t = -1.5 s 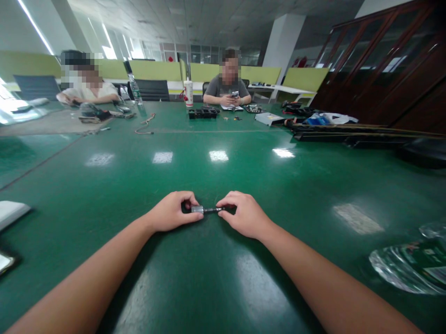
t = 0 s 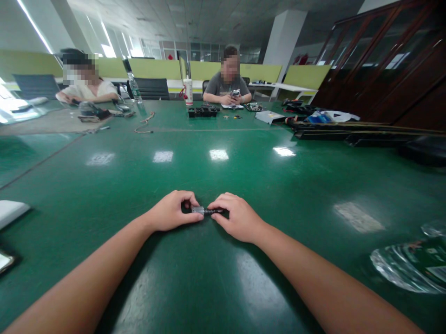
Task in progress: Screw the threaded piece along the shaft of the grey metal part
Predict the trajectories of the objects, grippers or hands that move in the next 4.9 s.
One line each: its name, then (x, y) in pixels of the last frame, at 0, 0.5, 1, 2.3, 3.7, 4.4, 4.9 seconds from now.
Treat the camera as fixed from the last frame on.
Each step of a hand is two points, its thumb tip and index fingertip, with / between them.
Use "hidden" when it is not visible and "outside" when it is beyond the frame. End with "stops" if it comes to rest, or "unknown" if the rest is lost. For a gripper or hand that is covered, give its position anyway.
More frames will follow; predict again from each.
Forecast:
black threaded piece: (215, 211) (216, 211) (221, 209) (234, 201) (218, 211) stops
right hand: (213, 215)/(208, 213) (213, 215)/(211, 212) (216, 213)/(213, 210) (230, 205)/(228, 204) (214, 213)/(207, 211) (211, 216)/(206, 212) (212, 217)/(208, 212)

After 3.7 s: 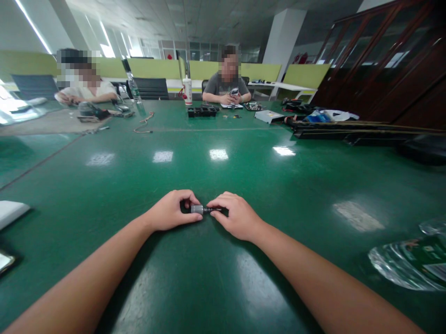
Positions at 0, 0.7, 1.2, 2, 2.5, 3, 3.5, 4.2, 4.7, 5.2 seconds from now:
black threaded piece: (217, 210) (215, 211) (215, 210) (216, 209) (219, 208) (225, 207) (230, 203) (216, 210) stops
right hand: (213, 213)/(207, 210) (210, 215)/(206, 212) (212, 216)/(208, 211) (214, 213)/(212, 211) (215, 212)/(213, 210) (219, 210)/(217, 208) (225, 206)/(222, 204) (215, 213)/(206, 206) (215, 214)/(205, 207) (212, 215)/(206, 211)

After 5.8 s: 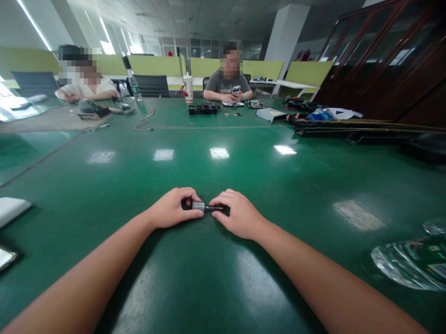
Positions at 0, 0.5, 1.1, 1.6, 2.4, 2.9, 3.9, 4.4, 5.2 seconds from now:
black threaded piece: (217, 208) (218, 207) (222, 206) (235, 198) (219, 206) (218, 207) (216, 208) (218, 206) (233, 200)
right hand: (214, 213)/(209, 209) (214, 212)/(212, 208) (216, 209)/(214, 207) (229, 201)/(225, 200) (215, 210)/(208, 202) (214, 210)/(208, 208) (213, 212)/(208, 208) (216, 210)/(213, 207) (228, 203)/(225, 201)

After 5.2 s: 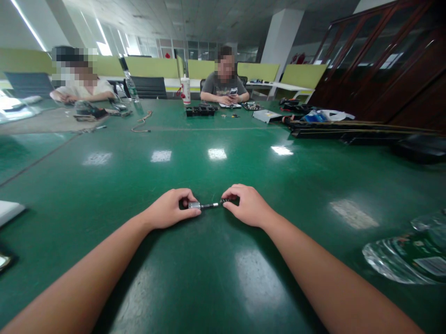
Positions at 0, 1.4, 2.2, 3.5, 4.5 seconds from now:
black threaded piece: (229, 200) (214, 210) (215, 207) (217, 206) (230, 201)
right hand: (225, 203)/(222, 202) (209, 214)/(204, 210) (210, 215)/(202, 206) (213, 210)/(209, 207) (228, 204)/(222, 202)

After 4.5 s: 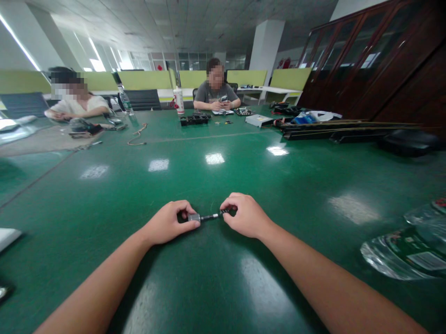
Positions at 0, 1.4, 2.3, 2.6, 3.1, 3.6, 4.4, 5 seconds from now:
black threaded piece: (228, 211) (213, 220) (213, 219) (213, 220) (218, 216) (227, 211) (213, 220) (214, 220)
right hand: (226, 214)/(221, 212) (209, 227)/(202, 219) (209, 225)/(207, 221) (211, 224)/(209, 221) (215, 220)/(212, 218) (223, 214)/(220, 213) (209, 224)/(204, 221) (210, 225)/(205, 221)

